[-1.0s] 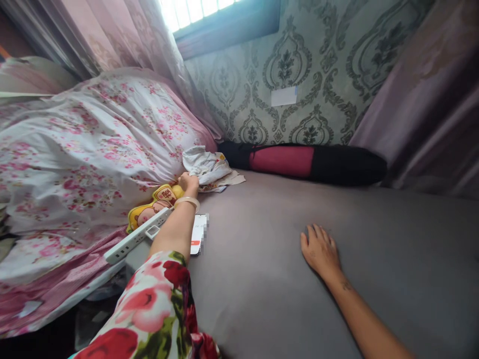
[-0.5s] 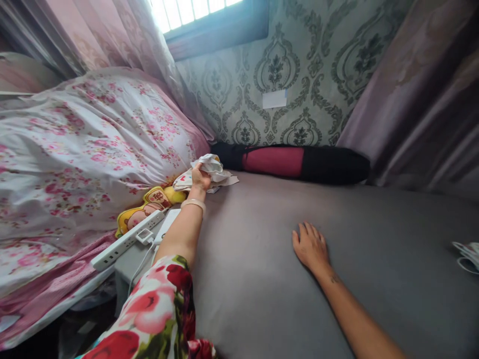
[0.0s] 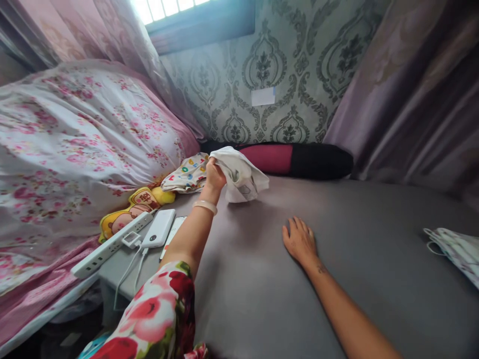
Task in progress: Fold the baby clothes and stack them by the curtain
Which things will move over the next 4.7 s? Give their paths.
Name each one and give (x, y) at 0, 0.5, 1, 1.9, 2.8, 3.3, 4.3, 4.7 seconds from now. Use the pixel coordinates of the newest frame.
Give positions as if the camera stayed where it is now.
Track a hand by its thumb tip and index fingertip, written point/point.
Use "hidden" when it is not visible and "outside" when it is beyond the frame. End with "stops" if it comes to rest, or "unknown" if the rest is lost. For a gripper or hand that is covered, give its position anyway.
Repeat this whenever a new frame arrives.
white baby shirt with bear pocket: (239, 175) (278, 201) (299, 221) (306, 227) (302, 232) (306, 225) (316, 225) (320, 226)
left hand: (217, 151)/(227, 146) (259, 160)/(266, 163) unknown
right hand: (286, 227)/(289, 220) (300, 223)/(311, 209) (338, 217)/(307, 216) (359, 213)/(338, 218) (319, 214)/(314, 215) (333, 206)/(329, 206) (353, 205)/(350, 205) (350, 204)/(348, 205)

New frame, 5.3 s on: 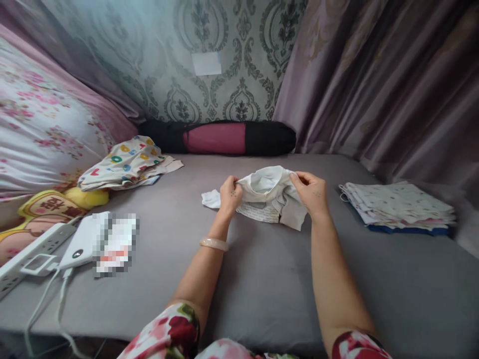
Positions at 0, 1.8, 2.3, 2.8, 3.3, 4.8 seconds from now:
white baby shirt with bear pocket: (266, 196) (259, 166) (266, 188) (258, 183) (252, 184) (260, 184)
left hand: (236, 186)/(241, 183) (224, 122)/(220, 123) (227, 146)/(223, 146) (230, 139)/(230, 139) unknown
right hand: (292, 174)/(290, 175) (305, 123)/(306, 129) (307, 148)/(301, 150) (305, 148)/(298, 147) (303, 137)/(302, 140) (328, 136)/(317, 137)

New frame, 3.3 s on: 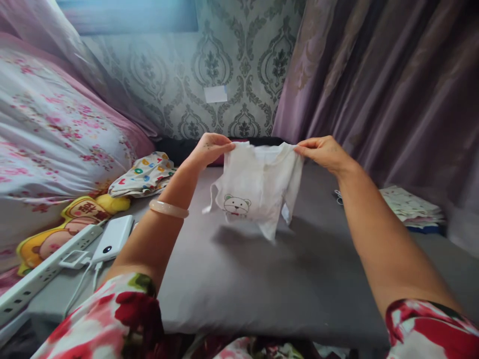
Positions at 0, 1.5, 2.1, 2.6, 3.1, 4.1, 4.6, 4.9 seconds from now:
white baby shirt with bear pocket: (257, 185) (264, 184) (259, 216) (260, 216) (259, 218) stops
right hand: (293, 147)/(294, 151) (310, 146)/(304, 148) (288, 170)/(287, 172) (282, 177)/(281, 178) (279, 180)/(277, 181) (271, 187)/(270, 188) (270, 187)/(270, 188) (277, 187)/(275, 188)

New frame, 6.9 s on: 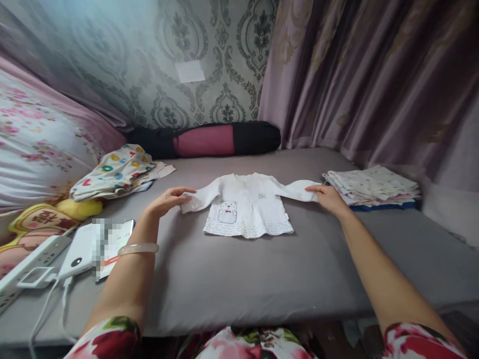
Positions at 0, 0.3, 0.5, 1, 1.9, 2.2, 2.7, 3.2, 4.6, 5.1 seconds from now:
left hand: (193, 198)/(196, 193) (187, 192)/(191, 190) (183, 190)/(189, 187) (191, 199)/(191, 190) (214, 218)/(209, 219) (209, 219)/(205, 217) (244, 228)/(247, 215) (243, 229)/(245, 216) (242, 226)/(243, 227) (211, 215)/(211, 209)
right hand: (315, 191)/(305, 190) (306, 191)/(310, 187) (308, 192)/(310, 189) (309, 195)/(312, 188) (284, 220)/(291, 228) (287, 220)/(293, 227) (248, 216)/(248, 205) (250, 182)/(256, 176) (257, 214)/(256, 217) (232, 226)/(227, 224)

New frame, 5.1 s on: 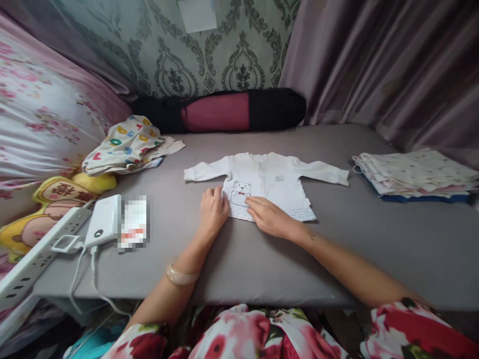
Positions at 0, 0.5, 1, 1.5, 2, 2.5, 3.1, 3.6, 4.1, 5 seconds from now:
left hand: (226, 197)/(225, 190) (224, 201)/(226, 191) (225, 196)/(226, 196) (224, 193)/(226, 193) (265, 202)/(270, 193) (267, 174)/(261, 164) (265, 166)/(267, 157) (284, 169)/(286, 164) (285, 168)/(286, 164) (290, 173)/(291, 168)
right hand: (249, 211)/(243, 208) (229, 179)/(233, 168) (226, 188)/(232, 175) (225, 234)/(223, 216) (276, 191)/(276, 181) (274, 195)/(275, 182) (274, 195)/(275, 182) (274, 195)/(276, 181) (280, 193)/(277, 185) (345, 170)/(339, 169)

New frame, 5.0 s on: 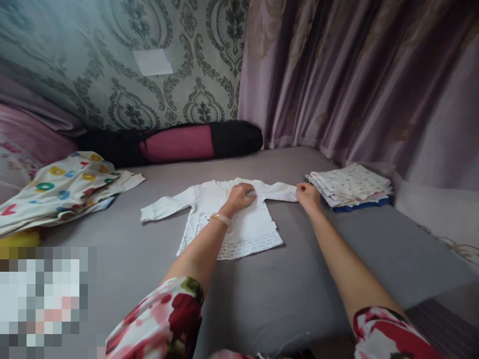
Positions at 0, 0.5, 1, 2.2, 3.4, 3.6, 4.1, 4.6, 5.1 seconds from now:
left hand: (254, 196)/(255, 190) (256, 197)/(256, 190) (258, 198)/(256, 189) (259, 200)/(256, 186) (214, 197)/(218, 192) (214, 200)/(219, 193) (215, 200)/(218, 188) (212, 201)/(215, 182) (212, 197)/(217, 193)
right hand: (299, 188)/(296, 187) (297, 192)/(304, 190) (294, 188)/(296, 188) (263, 168)/(263, 167) unknown

